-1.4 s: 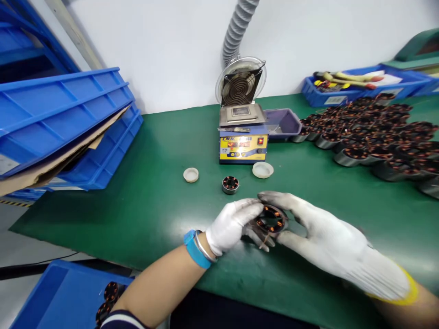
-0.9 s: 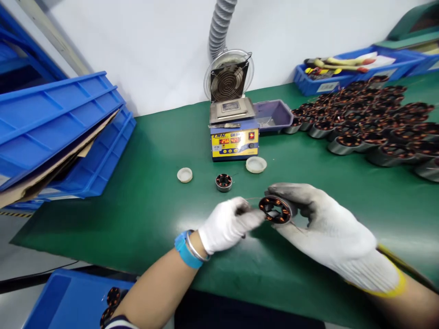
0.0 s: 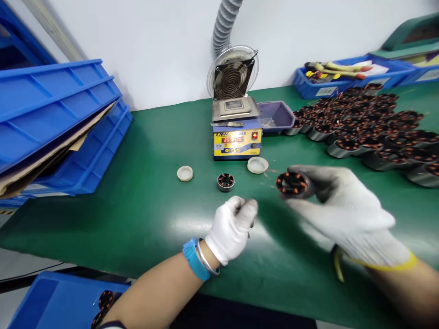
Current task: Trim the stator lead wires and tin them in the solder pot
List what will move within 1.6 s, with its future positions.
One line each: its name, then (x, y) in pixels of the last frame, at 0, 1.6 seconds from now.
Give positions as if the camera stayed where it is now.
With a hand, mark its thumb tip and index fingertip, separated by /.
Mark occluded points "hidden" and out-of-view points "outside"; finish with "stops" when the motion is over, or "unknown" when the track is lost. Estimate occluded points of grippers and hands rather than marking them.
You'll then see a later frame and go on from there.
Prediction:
copper-wound stator: (294, 185) (238, 74)
left hand: (262, 201)/(253, 220) (299, 258)/(274, 238)
right hand: (281, 192)/(288, 173) (236, 89)/(234, 83)

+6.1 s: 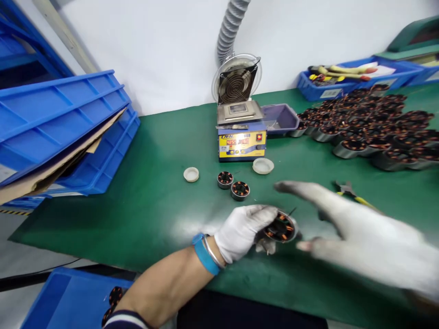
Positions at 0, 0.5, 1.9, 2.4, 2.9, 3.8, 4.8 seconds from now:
copper-wound stator: (280, 227) (300, 210) (283, 161) (265, 122) (248, 82) (266, 95) (252, 192)
left hand: (284, 207)/(288, 230) (274, 211)/(256, 224) (287, 226)/(285, 222) (293, 245)/(274, 208) (290, 247)/(272, 211) (290, 250)/(273, 212) (292, 246)/(283, 213)
right hand: (294, 232)/(275, 194) (297, 214)/(288, 193) (275, 168)/(283, 155) unknown

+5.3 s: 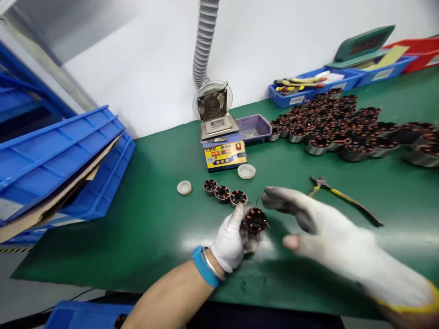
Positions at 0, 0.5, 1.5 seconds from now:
copper-wound stator: (254, 221) (250, 220) (263, 219)
left hand: (242, 200)/(261, 215) (212, 189)/(220, 215) (255, 215)/(256, 205)
right hand: (262, 229)/(257, 191) (257, 209)/(259, 220) (259, 226)/(258, 204)

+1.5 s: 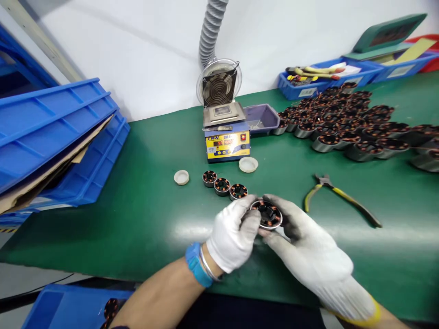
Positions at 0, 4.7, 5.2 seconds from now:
copper-wound stator: (266, 216) (296, 218) (286, 231)
left hand: (259, 212)/(260, 201) (298, 252)/(263, 202) (298, 253)/(283, 218)
right hand: (260, 223)/(260, 199) (304, 213)/(286, 207) (297, 225)/(269, 217)

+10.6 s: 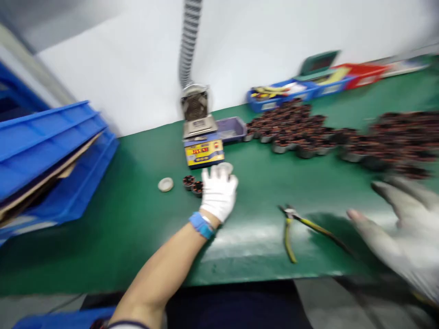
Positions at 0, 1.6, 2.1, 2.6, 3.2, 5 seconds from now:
copper-wound stator: hidden (231, 224) (226, 214) (224, 209) (232, 198) hidden
left hand: (232, 188)/(232, 181) (223, 193)/(237, 212) (222, 197)/(238, 203) (215, 188)/(228, 211) (239, 210)/(226, 208) (229, 206)/(224, 213)

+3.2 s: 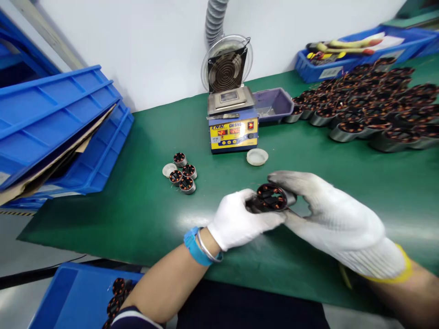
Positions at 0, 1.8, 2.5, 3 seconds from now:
copper-wound stator: (273, 197) hidden (264, 133) (262, 138)
left hand: (287, 216)/(262, 208) (261, 203)/(252, 210) stops

